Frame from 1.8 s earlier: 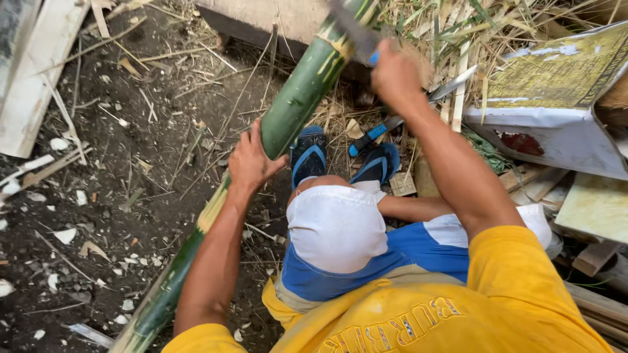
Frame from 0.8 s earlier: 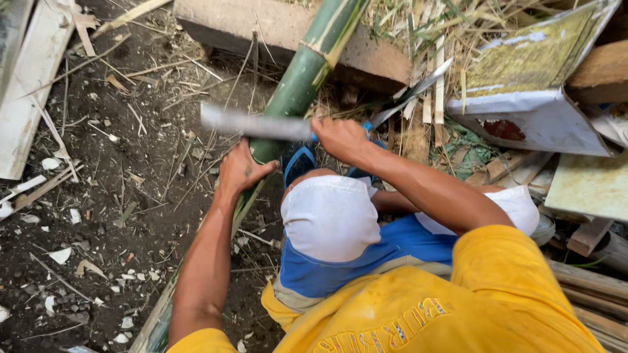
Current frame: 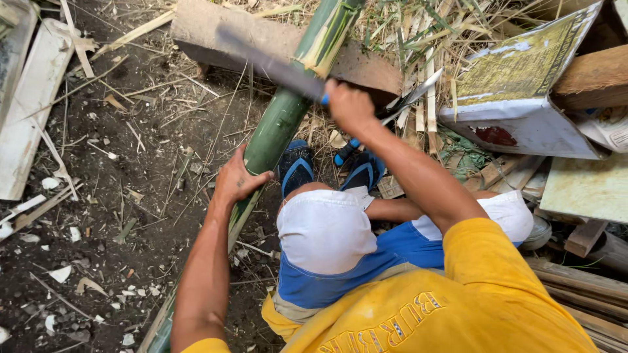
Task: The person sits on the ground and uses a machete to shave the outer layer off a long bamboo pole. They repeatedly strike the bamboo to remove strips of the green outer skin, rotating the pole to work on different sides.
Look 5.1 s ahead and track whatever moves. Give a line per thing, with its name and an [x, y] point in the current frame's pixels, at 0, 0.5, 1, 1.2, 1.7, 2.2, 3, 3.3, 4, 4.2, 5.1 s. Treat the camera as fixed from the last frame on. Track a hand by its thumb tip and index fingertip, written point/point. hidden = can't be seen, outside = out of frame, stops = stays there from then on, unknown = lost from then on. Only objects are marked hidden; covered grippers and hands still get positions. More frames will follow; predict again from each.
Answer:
long green bamboo pole: [265, 147] [271, 153] [261, 156] [261, 155] [262, 154] [260, 158] [261, 157] [259, 157] [259, 160] [258, 154] [255, 156]
square-tipped machete with blue handle: [285, 75] [341, 48] [270, 138] [339, 41] [349, 38] [269, 141] [356, 51] [320, 72] [388, 32] [322, 57] [375, 32]
right hand: [336, 100]/[336, 92] [367, 88]/[376, 75] [326, 127]/[325, 119] [365, 73]/[365, 62] [368, 73]/[374, 62] [315, 145]/[315, 140] [372, 87]/[380, 76] [353, 98]/[354, 83] [392, 66]/[400, 56] [350, 100]/[357, 87] [378, 65]/[388, 55]

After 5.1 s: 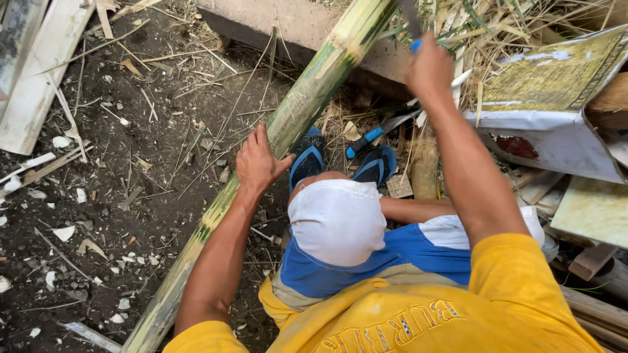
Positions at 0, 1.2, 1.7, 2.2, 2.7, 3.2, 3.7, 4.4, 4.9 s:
long green bamboo pole: [275, 135] [245, 132] [216, 151] outside [157, 56] [302, 97] [297, 111] [219, 182] [226, 193]
square-tipped machete with blue handle: [411, 20] [319, 42] [331, 20] [300, 55] [307, 67] [386, 73] [408, 72] [381, 72] [392, 71]
left hand: [292, 159]/[260, 123] [228, 146]/[239, 136] [216, 153]/[226, 140] outside [215, 81]/outside [309, 138]/[278, 89] [308, 142]/[292, 85] [306, 140]/[295, 87] [347, 124]/[329, 76]
right hand: [410, 55]/[421, 46] [366, 72]/[366, 60] [366, 71]/[371, 58] [358, 113]/[358, 96] [354, 115]/[356, 103] [371, 113]/[376, 121] [383, 103]/[391, 105] [375, 115]/[389, 116] [392, 110]/[410, 100]

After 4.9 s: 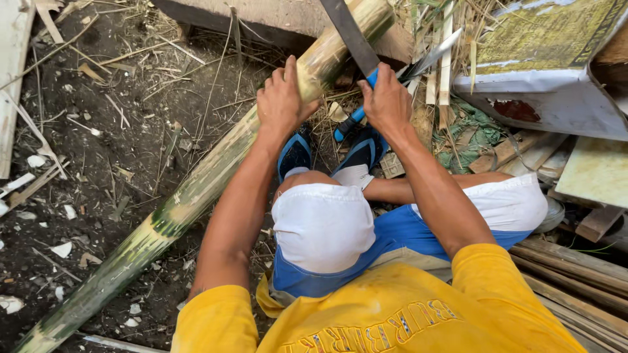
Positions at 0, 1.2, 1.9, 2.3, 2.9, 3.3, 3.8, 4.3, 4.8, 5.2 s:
long green bamboo pole: [196, 191] [201, 179] [211, 172] [211, 173] [206, 169] [206, 170] [206, 172] [199, 173] [203, 163] [196, 164]
square-tipped machete with blue handle: [355, 41] [393, 20] [381, 7] [379, 3] [376, 9] outside [381, 20] [382, 30] [373, 19] [372, 7]
left hand: [316, 105]/[289, 55] [316, 103]/[300, 48] [335, 87]/[306, 35] [335, 86]/[306, 37] [334, 80]/[304, 37] [337, 81]/[308, 43] [338, 77]/[312, 51] [335, 78]/[316, 60] [331, 81]/[304, 33] [334, 80]/[306, 41]
right hand: [360, 85]/[379, 71] [383, 42]/[397, 37] [375, 26]/[383, 23] [375, 22]/[389, 11] [378, 42]/[388, 35] [371, 18]/[382, 12] [378, 46]/[390, 42] [381, 72]/[395, 61] [374, 53]/[385, 45] [368, 32]/[381, 23]

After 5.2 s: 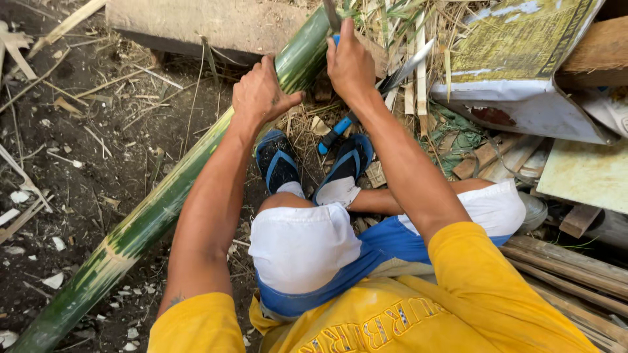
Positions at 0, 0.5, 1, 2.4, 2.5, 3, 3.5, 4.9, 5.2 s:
square-tipped machete with blue handle: [332, 18] [331, 28] [337, 52] [336, 54] [338, 64] [326, 40] [323, 34] [327, 61] [316, 29]
left hand: [301, 97]/[267, 59] [300, 105]/[277, 77] [295, 104]/[273, 77] [290, 117]/[256, 65] [290, 117]/[256, 67] [286, 111]/[256, 66] [283, 102]/[253, 63] [286, 95]/[254, 65] [294, 102]/[266, 73]
right hand: [332, 44]/[343, 34] [333, 65]/[342, 62] [343, 99]/[355, 92] [348, 99]/[359, 94] [350, 113]/[361, 107] [331, 78]/[340, 73] [323, 67]/[334, 59] [339, 113]/[348, 104] [320, 58]/[328, 53]

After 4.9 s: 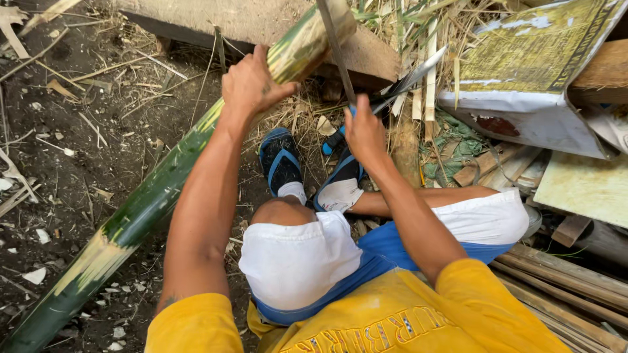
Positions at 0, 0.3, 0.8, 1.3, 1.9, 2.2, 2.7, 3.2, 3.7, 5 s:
long green bamboo pole: [162, 188] [162, 195] [163, 188] [156, 192] [158, 188] [156, 192] [156, 200] [157, 190] [149, 192] [182, 152]
square-tipped machete with blue handle: [339, 57] [331, 24] [340, 63] [343, 61] [332, 54] [326, 25] [332, 33] [334, 61] [332, 55] [461, 73]
pointed knife with blue and black handle: [385, 100] [385, 100] [385, 100] [385, 100] [385, 100] [385, 100] [385, 100] [385, 100] [385, 100] [383, 78]
left hand: [294, 89]/[262, 54] [302, 97]/[273, 64] [292, 98]/[261, 50] [297, 92]/[271, 55] [286, 91]/[260, 41] [289, 91]/[263, 45] [298, 97]/[273, 52] [284, 94]/[259, 46] [282, 92]/[261, 49] [359, 123]/[356, 109]
right hand: [346, 111]/[356, 104] [331, 53]/[340, 48] [348, 114]/[359, 106] [347, 115]/[358, 108] [340, 114]/[351, 104] [326, 61]/[338, 56] [327, 74]/[341, 61] [337, 114]/[347, 105] [334, 113]/[345, 104] [380, 124]/[387, 117]

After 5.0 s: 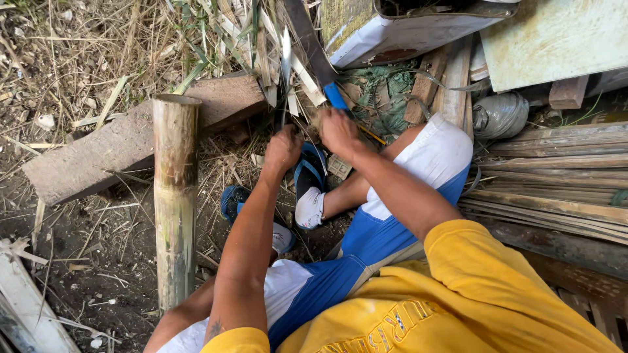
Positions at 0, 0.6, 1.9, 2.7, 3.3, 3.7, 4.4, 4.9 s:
pointed knife with blue and black handle: [285, 93] [287, 98] [198, 105] [98, 209] [60, 235] [22, 272] [77, 258] [87, 270]
thick wooden club: [319, 123] [328, 123] [325, 157] [240, 199] [218, 198] [220, 195] [209, 198] [217, 200]
left hand: [301, 138]/[293, 127] [287, 149]/[276, 138] [217, 135]/[210, 126] [113, 217]/[96, 208] [90, 212]/[62, 207] [24, 224]/[46, 237] [82, 226]/[94, 205] [94, 234]/[105, 217]
right hand: [325, 121]/[325, 111] [328, 135]/[336, 99] [294, 47]/outside [218, 153]/[225, 122] [239, 151]/[249, 125] [259, 147]/[264, 124] [270, 156]/[272, 127] [271, 159]/[272, 128]

